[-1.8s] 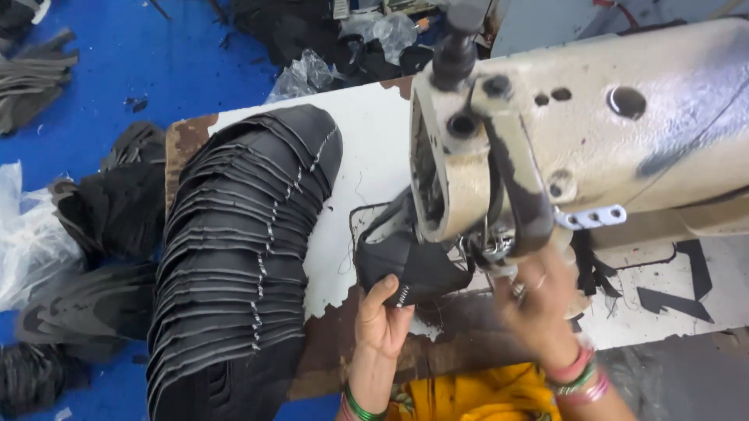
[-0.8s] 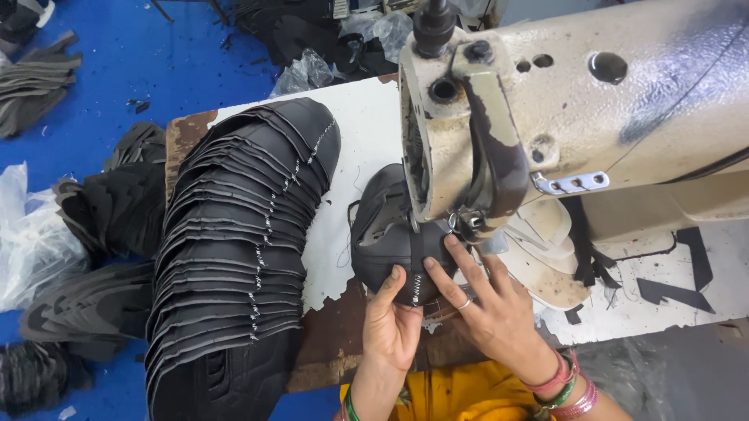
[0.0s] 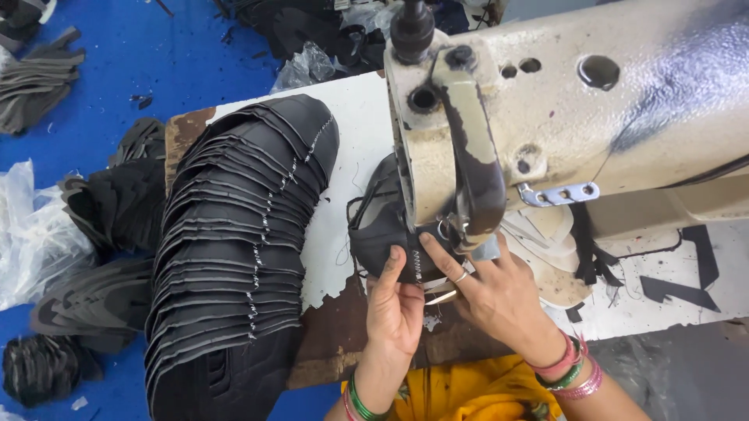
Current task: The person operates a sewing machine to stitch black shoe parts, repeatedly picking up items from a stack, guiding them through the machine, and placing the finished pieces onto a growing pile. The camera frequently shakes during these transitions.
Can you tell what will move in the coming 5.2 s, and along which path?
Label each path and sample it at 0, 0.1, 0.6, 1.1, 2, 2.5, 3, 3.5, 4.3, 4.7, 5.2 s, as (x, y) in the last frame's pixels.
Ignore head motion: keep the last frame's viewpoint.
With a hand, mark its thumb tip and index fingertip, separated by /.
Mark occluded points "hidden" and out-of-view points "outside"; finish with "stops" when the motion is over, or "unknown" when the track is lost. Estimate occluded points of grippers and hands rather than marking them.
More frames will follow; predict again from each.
black shoe upper: (386, 228) (386, 229) (380, 227) (365, 205) (363, 191) stops
black shoe upper: hidden hidden hidden hidden (193, 404) outside (460, 290) (445, 324) (423, 274) (416, 308) (431, 288)
small metal thread snips: (442, 294) (443, 294) (441, 291) (442, 264) hidden hidden hidden hidden hidden hidden hidden
left hand: (397, 254)/(395, 242) (396, 251)/(392, 237) (400, 249)/(383, 227) (396, 231)/(379, 221) (172, 388)/(156, 383) outside outside/(425, 394) (409, 296)/(409, 284) (391, 229)/(394, 223) (355, 226)/(359, 222) (356, 198)/(351, 173)
right hand: (460, 291)/(424, 236) (461, 288)/(425, 237) (463, 271)/(433, 236) (462, 259)/(445, 229) (396, 419)/outside (413, 363)/(407, 371) (586, 295)/(580, 281) (474, 290)/(475, 275) (454, 236)/(457, 200) (484, 224)/(485, 200) (531, 169)/(537, 143)

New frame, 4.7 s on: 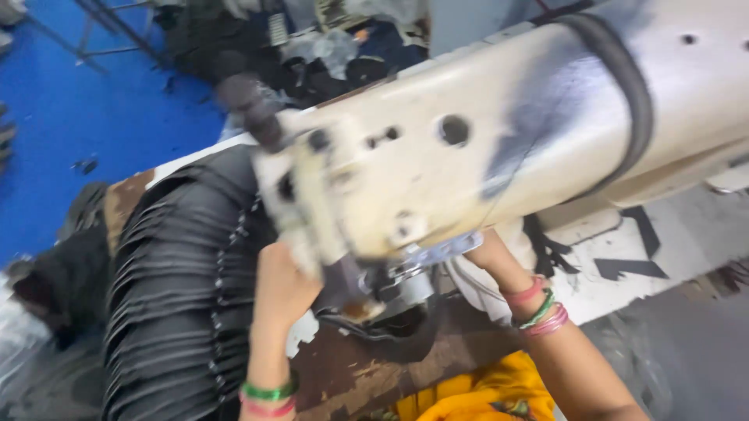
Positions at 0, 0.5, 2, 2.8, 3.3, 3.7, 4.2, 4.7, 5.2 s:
black shoe upper: (392, 325) (396, 305) (349, 321) (364, 305) (362, 295) (364, 302) (352, 292) (355, 286) (366, 293)
small metal thread snips: hidden hidden hidden (413, 331) (414, 328) (410, 333) (394, 327) (396, 323) (409, 317)
black fabric strip: hidden hidden (502, 341) (373, 342) (375, 305) (376, 304) (382, 322) (385, 324) (389, 317)
left hand: (317, 256)/(321, 251) (310, 229)/(301, 207) (491, 386)/(487, 355) (366, 299)/(355, 297) (364, 285)/(356, 284) (360, 279)/(350, 288) (362, 270)/(323, 250) (366, 265)/(333, 251) (366, 270)/(333, 249)
right hand: (449, 230)/(446, 206) (479, 172)/(480, 146) (522, 324)/(528, 316) (414, 298)/(397, 285) (419, 303)/(389, 282) (417, 305)/(384, 285) (415, 309)/(366, 273) (421, 309)/(370, 269) (420, 297)/(381, 267)

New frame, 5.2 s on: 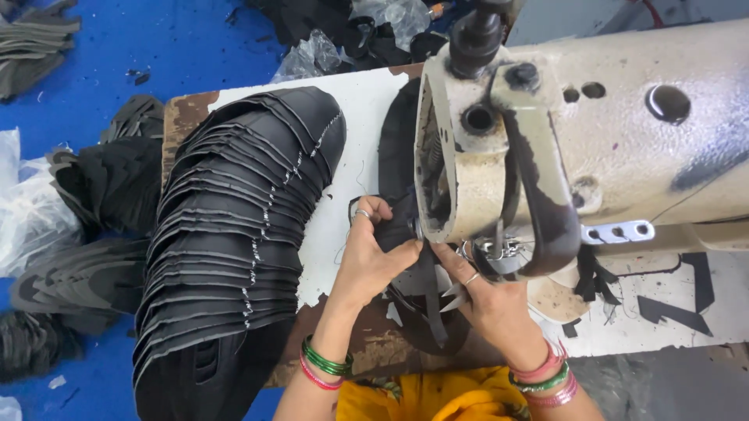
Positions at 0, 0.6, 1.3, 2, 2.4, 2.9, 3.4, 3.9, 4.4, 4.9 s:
black shoe upper: (398, 134) (398, 134) (398, 134) (398, 134) (398, 134) (398, 134) (398, 134) (398, 134) (398, 134) (289, 153)
black shoe upper: (419, 263) (421, 265) (440, 295) (425, 282) (407, 226) (397, 224) (391, 224) (393, 222) (413, 210) (413, 210)
small metal thread snips: (452, 298) (459, 302) hidden hidden (461, 321) (459, 299) (463, 289) (499, 292) (443, 320) (436, 322)
left hand: (417, 242)/(389, 213) (414, 277)/(421, 269) (427, 259)/(429, 257) (409, 214)/(413, 213) (411, 220)/(396, 205) (403, 226)/(373, 220) (405, 237)/(375, 227) (398, 233)/(370, 221) (353, 164)/(342, 148) (346, 172)/(345, 161)
right hand: (463, 282)/(437, 242) (451, 266)/(443, 246) (450, 271)/(456, 253) (467, 271)/(472, 216) (478, 288)/(453, 252) (475, 277)/(445, 241) (480, 275)/(449, 236) (494, 288)/(501, 275) (447, 332)/(443, 300) (444, 347)/(442, 302)

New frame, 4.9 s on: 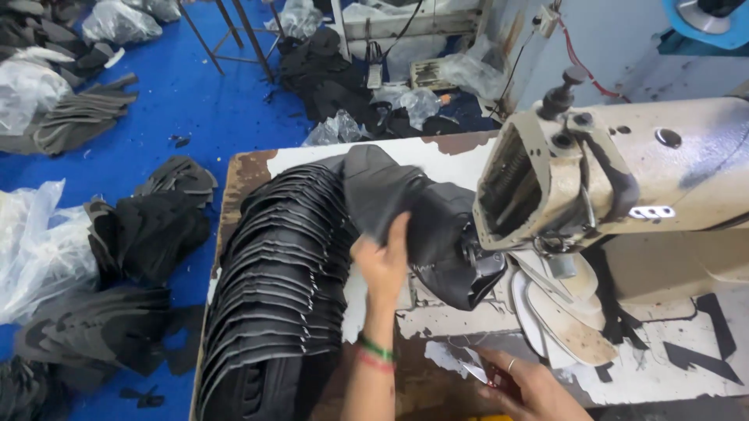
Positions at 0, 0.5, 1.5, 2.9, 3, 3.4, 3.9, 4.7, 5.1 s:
black shoe upper: (384, 193) (290, 244) (85, 399) hidden hidden hidden hidden hidden hidden
black shoe upper: (456, 251) (456, 251) (456, 251) (439, 271) (436, 271) (443, 283) (449, 284) (444, 272) (441, 271)
small metal thread snips: (474, 366) (446, 331) hidden hidden hidden hidden (518, 363) (482, 352) (473, 344)
left hand: (400, 218)/(399, 209) (377, 265)/(355, 255) (220, 327)/(206, 316) (412, 278)/(405, 260) (412, 287)/(403, 269) (417, 298)/(403, 275) (444, 326)/(429, 299) (440, 322)/(430, 308) (440, 311)/(429, 295)
right hand: (484, 392)/(477, 347) (440, 348)/(436, 290) (469, 316)/(464, 298) (542, 277)/(547, 224) (539, 270)/(545, 220) (531, 257)/(537, 216) (518, 330)/(512, 308) (490, 338)/(473, 295) (483, 344)/(469, 289)

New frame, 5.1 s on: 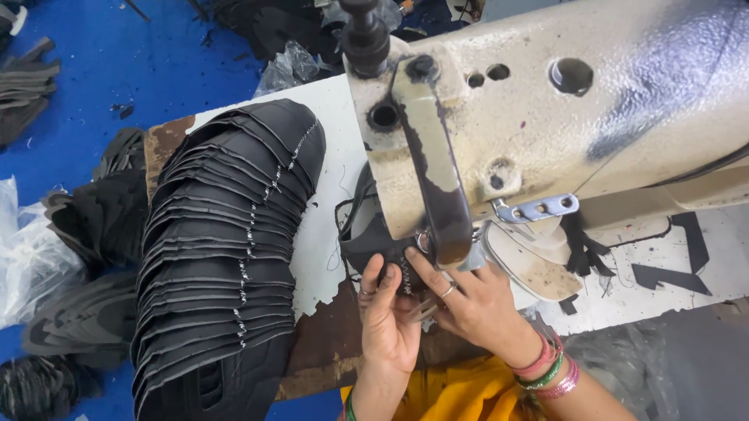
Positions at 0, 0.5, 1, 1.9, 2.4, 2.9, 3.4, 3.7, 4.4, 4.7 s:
black shoe upper: (374, 240) (372, 236) (365, 219) (354, 183) stops
black shoe upper: hidden hidden hidden hidden (204, 412) (233, 397) (454, 324) (490, 402) (429, 269) (425, 271)
small metal thread snips: (424, 310) (431, 312) (429, 290) hidden hidden (564, 240) (579, 341) hidden hidden hidden
left hand: (392, 274)/(379, 257) (394, 274)/(379, 247) (388, 262)/(377, 229) (394, 256)/(381, 227) (291, 364)/(299, 354) outside/(165, 411) (410, 406)/(399, 363) (445, 410)/(438, 402) (394, 232)/(394, 229) (393, 233)/(393, 230)
right hand: (439, 304)/(412, 253) (435, 279)/(420, 253) (439, 270)/(421, 236) (541, 182)/(550, 170) (563, 203)/(565, 193) (546, 252)/(551, 233) (512, 348)/(506, 320) (535, 362)/(536, 308) (467, 231)/(464, 210) (461, 233)/(469, 213)

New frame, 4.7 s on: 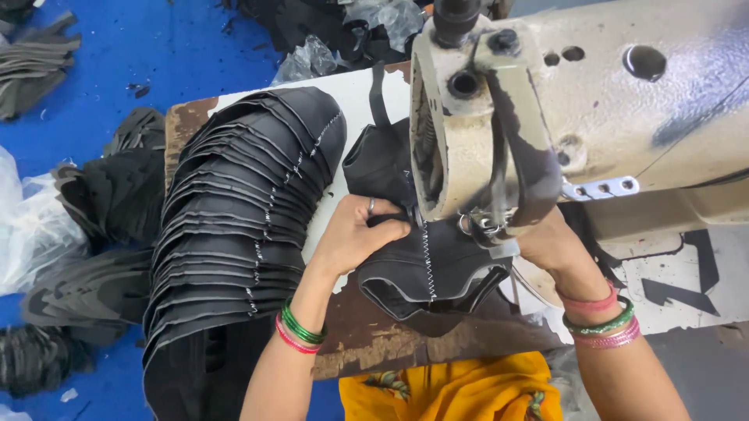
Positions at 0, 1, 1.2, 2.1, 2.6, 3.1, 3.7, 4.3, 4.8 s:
black shoe upper: (377, 164) hidden hidden hidden (197, 375) hidden hidden hidden hidden
black shoe upper: (431, 269) (410, 262) (410, 262) (410, 262) (410, 262) (410, 262) (410, 262) (429, 245) (429, 244)
black fabric strip: hidden hidden hidden hidden hidden hidden (442, 332) (415, 277) (421, 253)
left hand: (403, 230)/(403, 227) (388, 133)/(372, 100) (407, 111)/(390, 85) unknown
right hand: (468, 235)/(477, 216) (528, 211)/(521, 180) (485, 172)/(460, 145) (515, 248)/(523, 220) unknown

